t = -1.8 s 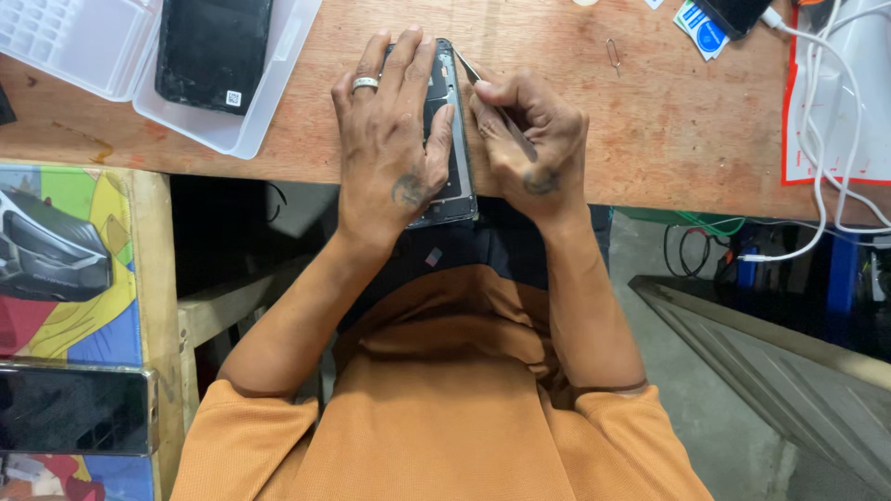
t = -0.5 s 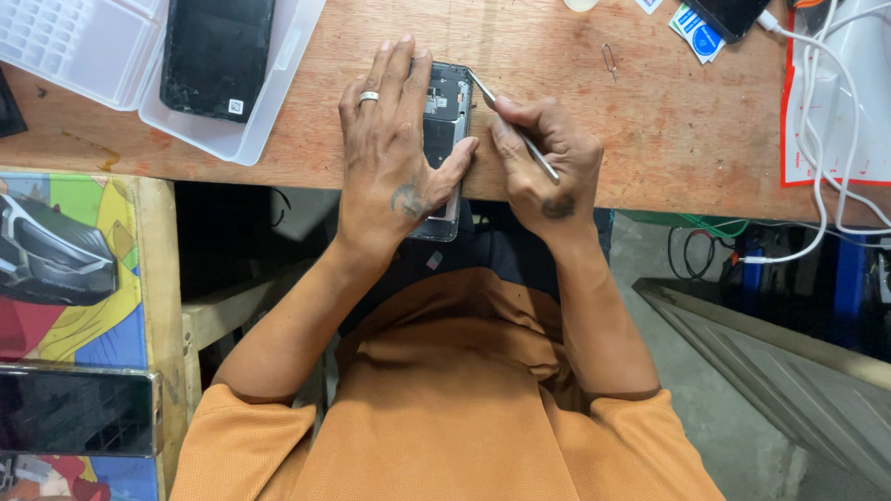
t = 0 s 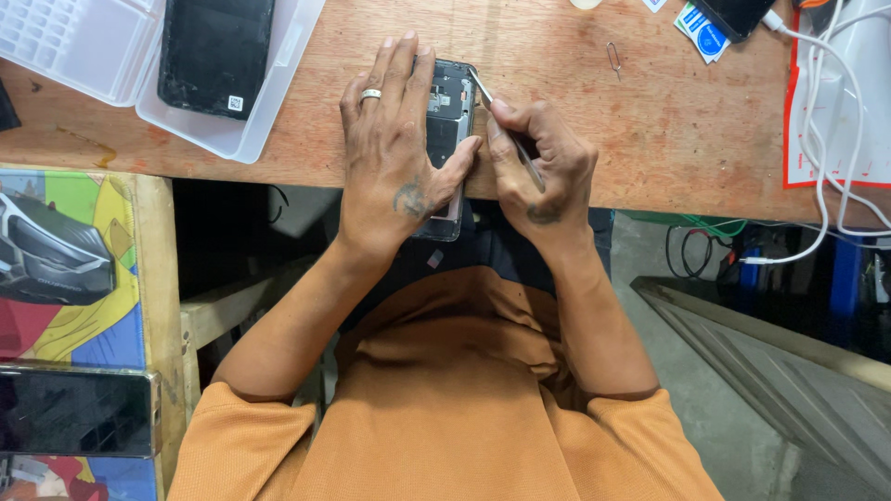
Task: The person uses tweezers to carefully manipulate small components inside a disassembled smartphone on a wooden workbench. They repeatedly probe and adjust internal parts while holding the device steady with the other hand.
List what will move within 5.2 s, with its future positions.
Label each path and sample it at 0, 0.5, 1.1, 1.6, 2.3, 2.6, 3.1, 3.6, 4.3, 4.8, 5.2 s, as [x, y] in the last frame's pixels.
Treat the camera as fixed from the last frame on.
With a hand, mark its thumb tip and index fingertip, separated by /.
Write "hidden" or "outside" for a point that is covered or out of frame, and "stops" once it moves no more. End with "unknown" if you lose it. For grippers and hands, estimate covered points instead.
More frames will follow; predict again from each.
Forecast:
metal tweezers: [508, 129] [505, 124] [511, 136] [514, 135] [517, 134] [516, 132] [554, 134] [562, 143] [533, 146] [507, 153] [494, 150]
left hand: [471, 144]/[421, 47] [471, 143]/[421, 48] [472, 142]/[419, 49] [472, 143]/[418, 49] [474, 140]/[421, 48] [472, 141]/[419, 50] [475, 121]/[426, 19] [466, 93]/[450, 129] [477, 168]/[439, 59] [465, 172]/[442, 69] [471, 168]/[442, 64]
right hand: [497, 123]/[501, 115] [498, 118]/[500, 108] [497, 123]/[499, 110] [502, 127]/[504, 116] [503, 124]/[501, 113] [501, 121]/[499, 112] [541, 123]/[540, 114] [563, 144]/[559, 133] [520, 135]/[523, 120] [494, 135]/[499, 127] [480, 148]/[486, 126]

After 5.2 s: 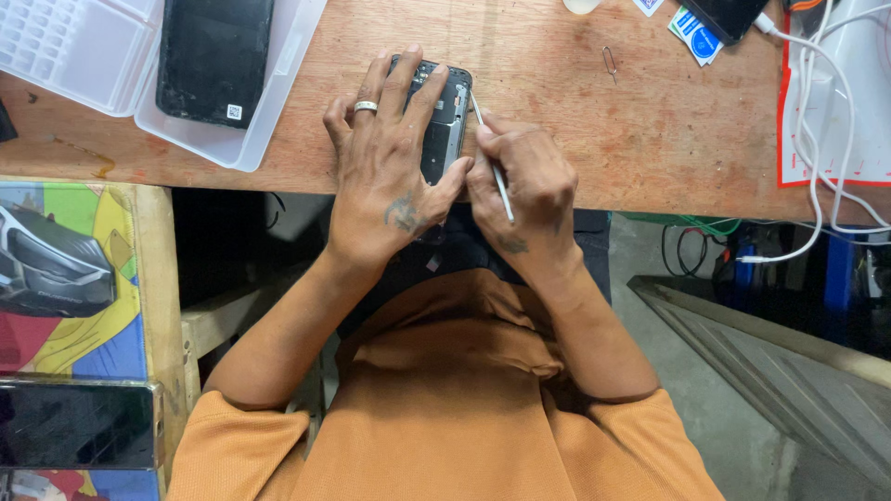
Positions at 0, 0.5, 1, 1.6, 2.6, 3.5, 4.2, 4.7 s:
disassembled black smartphone: [422, 147] [423, 146] [422, 145] [422, 148] [422, 146] [423, 146] [403, 136] [397, 137]
metal tweezers: [491, 156] [479, 156] [478, 157] [483, 161] [484, 158] [486, 155] [521, 159] [499, 168]
left hand: [468, 173]/[438, 70] [461, 171]/[441, 71] [462, 171]/[439, 74] [465, 168]/[440, 72] [464, 167]/[439, 70] [466, 170]/[441, 73] [452, 152]/[406, 56] [456, 153]/[424, 69]
right hand: [478, 154]/[483, 132] [468, 158]/[469, 132] [469, 156]/[466, 131] [472, 165]/[469, 143] [471, 160]/[469, 134] [470, 150]/[474, 130] [503, 145]/[508, 142] [487, 160]/[486, 149]

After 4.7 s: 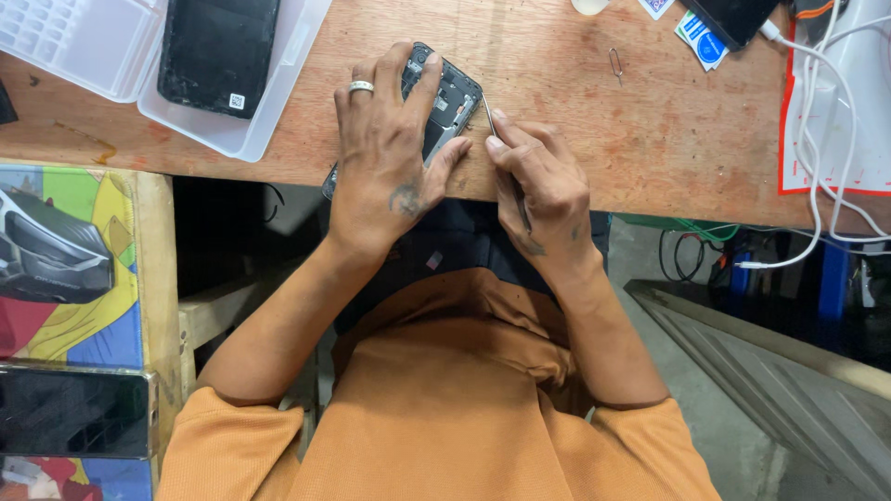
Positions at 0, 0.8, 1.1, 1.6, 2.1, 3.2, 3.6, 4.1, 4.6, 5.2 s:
disassembled black smartphone: [405, 128] [388, 115] stops
metal tweezers: [507, 161] [517, 159] [522, 163] [516, 165] [516, 161] [516, 175] [517, 173] [529, 158] [511, 147] [522, 161]
left hand: [463, 146]/[434, 60] [448, 144]/[443, 46] [447, 144]/[431, 40] [446, 143]/[432, 37] [447, 143]/[432, 38] [446, 146]/[436, 36] [445, 149]/[434, 40] stops
right hand: [495, 153]/[495, 142] [497, 144]/[508, 144] [505, 153]/[510, 147] [499, 152]/[502, 145] [499, 149]/[503, 140] [501, 163]/[504, 154] [500, 164]/[502, 152] [506, 144]/[513, 138] [492, 132]/[501, 133] [504, 143]/[510, 144]

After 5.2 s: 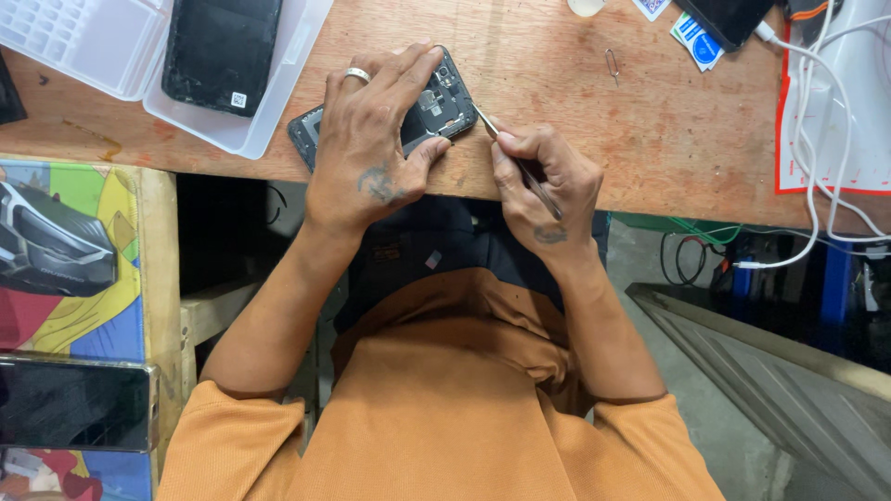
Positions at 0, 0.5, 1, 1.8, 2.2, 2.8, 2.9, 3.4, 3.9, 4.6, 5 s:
metal tweezers: [518, 161] [518, 159] [523, 161] [515, 158] [529, 152] [524, 162] [523, 162] [510, 147] [508, 140] [555, 140] [556, 138]
left hand: [442, 150]/[433, 48] [443, 148]/[432, 45] [442, 149]/[433, 47] [442, 150]/[436, 51] [443, 148]/[434, 47] [443, 149]/[434, 45] [444, 152]/[435, 49] [443, 148]/[434, 50] [441, 152]/[439, 47] [471, 104]/[472, 94] [468, 79]/[466, 81]
right hand: [500, 144]/[506, 146] [500, 142]/[509, 144] [504, 143]/[509, 145] [498, 142]/[506, 139] [505, 135]/[511, 129] [503, 142]/[513, 141] [505, 144]/[512, 144] [494, 129]/[500, 126] [493, 129]/[496, 131] [536, 126]/[541, 120] [538, 122]/[546, 119]

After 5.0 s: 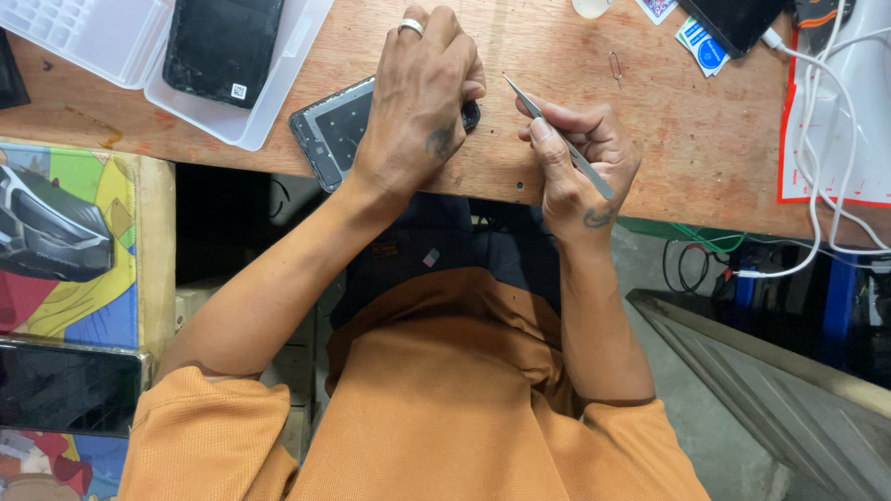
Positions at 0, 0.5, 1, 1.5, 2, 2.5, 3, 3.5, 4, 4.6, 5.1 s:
disassembled black smartphone: [386, 118] [384, 117] [380, 117] [376, 117] [378, 115] [384, 113] [379, 116] [380, 117] [381, 114] [396, 100] [395, 98]
metal tweezers: [560, 138] [561, 146] [564, 151] [560, 151] [556, 151] [551, 156] [540, 161] [526, 179] [543, 160] [548, 166] [551, 151]
left hand: [473, 77]/[470, 78] [499, 69]/[490, 73] [473, 87]/[437, 103] [481, 138]/[463, 131] [478, 135]/[471, 108] [476, 133]/[462, 120] [465, 129]/[454, 132] [414, 125]/[448, 65] [433, 119]/[435, 82] [456, 157]/[449, 71] [463, 156]/[449, 72]
right hand: [542, 122]/[549, 119] [546, 132]/[551, 124] [550, 136]/[556, 128] [545, 135]/[550, 130] [541, 136]/[548, 129] [530, 139]/[538, 135] [522, 145]/[529, 140] [503, 168]/[512, 162] [518, 150]/[518, 150] [528, 169]/[539, 162] [523, 155]/[532, 147]

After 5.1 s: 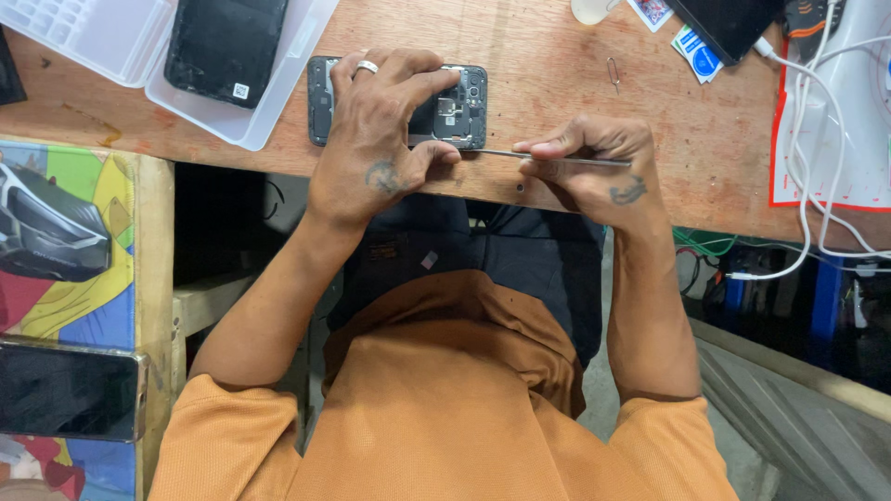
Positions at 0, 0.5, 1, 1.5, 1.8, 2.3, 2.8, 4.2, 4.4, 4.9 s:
metal tweezers: [553, 157] [554, 162] [561, 164] [558, 157] [556, 161] [516, 179] [518, 180] [516, 172] stops
left hand: [466, 162]/[452, 79] [456, 160]/[450, 74] [449, 157]/[450, 76] [451, 155]/[456, 76] [470, 166]/[451, 75] [482, 165]/[455, 75] stops
right hand: [525, 162]/[534, 153] [528, 158]/[544, 160] [526, 157]/[545, 161] [525, 158]/[542, 157] [535, 150]/[556, 156] [494, 154]/[516, 162] [499, 155]/[519, 165] [497, 144]/[515, 157] stops

